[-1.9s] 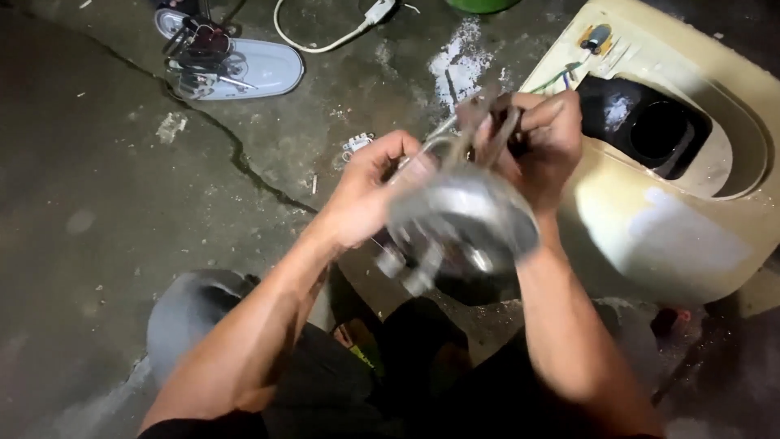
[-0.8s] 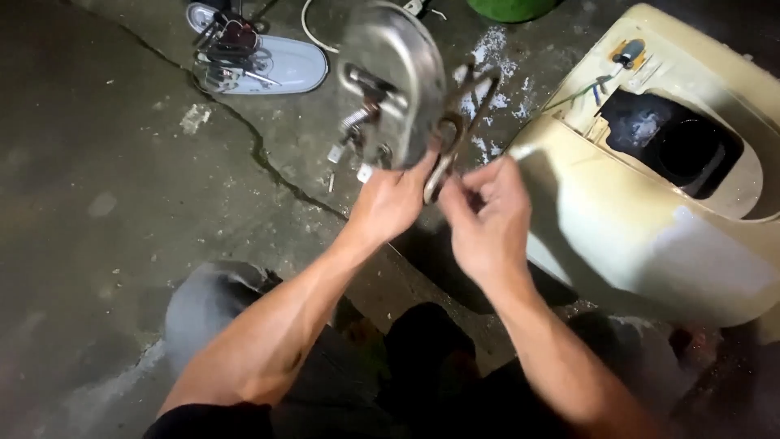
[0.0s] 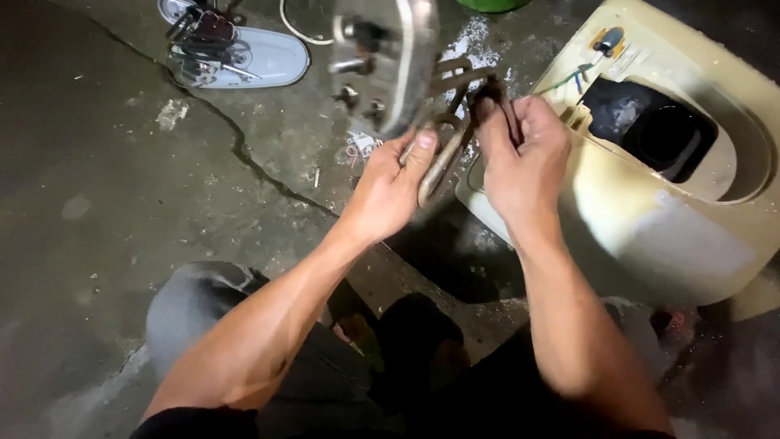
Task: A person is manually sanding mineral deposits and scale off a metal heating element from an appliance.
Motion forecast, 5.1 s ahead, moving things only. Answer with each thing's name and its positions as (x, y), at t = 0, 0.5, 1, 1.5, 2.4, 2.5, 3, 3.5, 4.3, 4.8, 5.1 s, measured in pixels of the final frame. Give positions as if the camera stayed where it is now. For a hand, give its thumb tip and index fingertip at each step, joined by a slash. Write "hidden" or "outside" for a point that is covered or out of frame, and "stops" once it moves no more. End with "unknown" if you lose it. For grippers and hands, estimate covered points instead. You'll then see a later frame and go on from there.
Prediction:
metal heating element with oval flange: (427, 88) (423, 86) (423, 87) (405, 73) (403, 66) (399, 85) (445, 104) (458, 82) outside outside outside
folded reddish-brown sandpaper: (502, 110) (478, 154) (456, 180) (476, 147) (473, 164) (509, 105) (536, 130) (552, 101) (596, 98) (426, 59) (386, 10)
left hand: (429, 129)/(433, 177) (431, 128)/(436, 185) (428, 127)/(433, 177) (410, 112)/(432, 155) (413, 117)/(435, 162) (415, 123)/(441, 163) (435, 156)/(462, 193) (415, 69)/(448, 75) outside outside outside
right hand: (487, 118)/(495, 142) (462, 152)/(472, 173) (437, 175)/(452, 199) (458, 149)/(455, 178) (443, 158)/(465, 181) (493, 107)/(497, 131) (505, 120)/(478, 139) (501, 115)/(511, 106) (647, 97)/(554, 50) (458, 17)/(455, 32) outside

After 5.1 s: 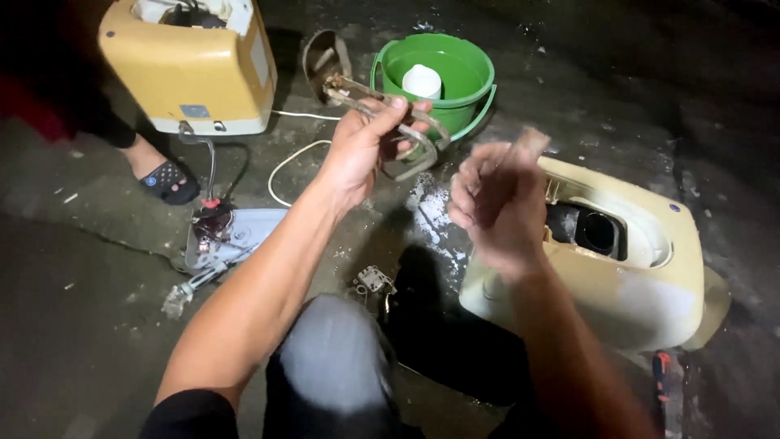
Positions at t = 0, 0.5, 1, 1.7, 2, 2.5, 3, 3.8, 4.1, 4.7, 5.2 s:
metal heating element with oval flange: (378, 105) (378, 110) (367, 125) (411, 120) (406, 130) (395, 161) (410, 180) (375, 160) (383, 156) (386, 166) (388, 168)
folded reddish-brown sandpaper: (514, 165) (488, 151) (424, 150) (463, 158) (462, 164) (439, 172) (448, 165) (466, 161) (440, 186) (431, 200) (435, 207)
left hand: (400, 101)/(400, 110) (389, 100)/(407, 113) (387, 127)/(394, 141) (448, 183)/(427, 164) (437, 216)/(418, 174) (425, 220)/(407, 189) (440, 237)/(422, 211) (413, 213)/(396, 186) (412, 218)/(395, 186) (408, 230)/(394, 198) (411, 230)/(396, 198)
right hand: (535, 148)/(483, 153) (497, 139)/(459, 172) (425, 162)/(427, 142) (475, 153)/(467, 150) (469, 161)/(459, 152) (443, 180)/(433, 168) (456, 153)/(443, 154) (464, 175)/(486, 171) (434, 203)/(446, 182) (435, 202)/(421, 184) (435, 197)/(430, 190)

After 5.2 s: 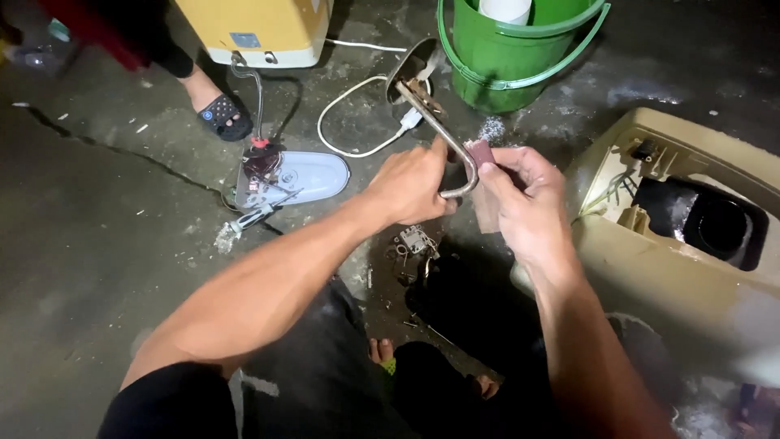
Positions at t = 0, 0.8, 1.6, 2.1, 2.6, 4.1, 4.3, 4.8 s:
metal heating element with oval flange: (434, 122) (432, 117) (430, 84) (471, 114) (465, 114) (451, 105) (457, 116) (441, 101)
folded reddish-brown sandpaper: (484, 183) (478, 188) (541, 186) (578, 206) (537, 215) (516, 155) (521, 142) (508, 169)
left hand: (450, 203)/(438, 160) (445, 198)/(436, 155) (454, 158)/(446, 108) (484, 215)/(498, 144) (464, 200)/(475, 127) (466, 197)/(453, 153) (474, 204)/(458, 159) (463, 186)/(448, 143)
right hand: (485, 171)/(480, 160) (489, 159)/(478, 155) (561, 176)/(550, 150) (598, 183)/(618, 161) (533, 201)/(537, 178) (500, 148)/(500, 153) (502, 142)/(504, 149) (516, 154)/(505, 153)

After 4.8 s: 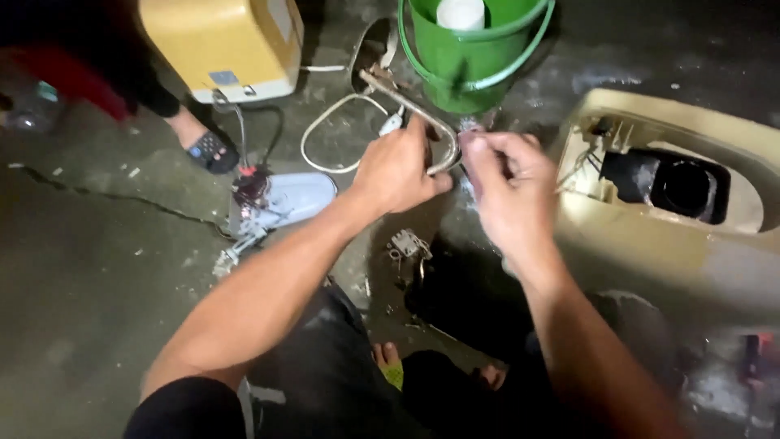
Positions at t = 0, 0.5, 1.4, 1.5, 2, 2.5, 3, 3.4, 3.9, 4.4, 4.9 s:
metal heating element with oval flange: (408, 105) (411, 107) (427, 128) (423, 121) (427, 125) (429, 128) (423, 122) (423, 116) (422, 120) stops
folded reddish-brown sandpaper: (473, 159) (469, 150) (487, 127) (486, 145) (492, 132) (493, 127) (486, 127) (489, 132) (489, 126) stops
left hand: (441, 180)/(422, 142) (436, 188)/(422, 146) (466, 194)/(438, 158) (461, 192)/(435, 156) (463, 191)/(439, 158) (462, 194)/(443, 162) (457, 187)/(439, 159) (456, 187)/(437, 154) (461, 188)/(434, 155) stops
right hand: (477, 144)/(468, 145) (459, 139)/(457, 143) (475, 133)/(477, 133) (475, 141)/(478, 144) (477, 134)/(480, 135) (476, 126)/(481, 137) (470, 128)/(473, 136) (474, 127)/(477, 134) (476, 127)/(477, 131) stops

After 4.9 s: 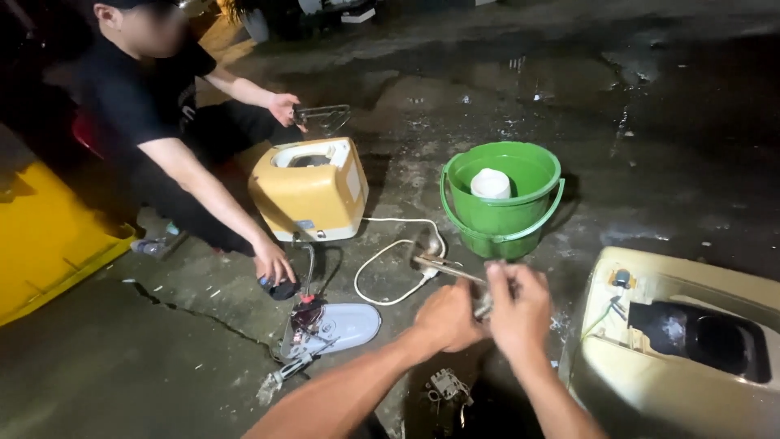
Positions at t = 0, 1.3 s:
folded reddish-brown sandpaper: (503, 276) (510, 297)
right hand: (491, 277)/(492, 277) (499, 284)/(499, 291)

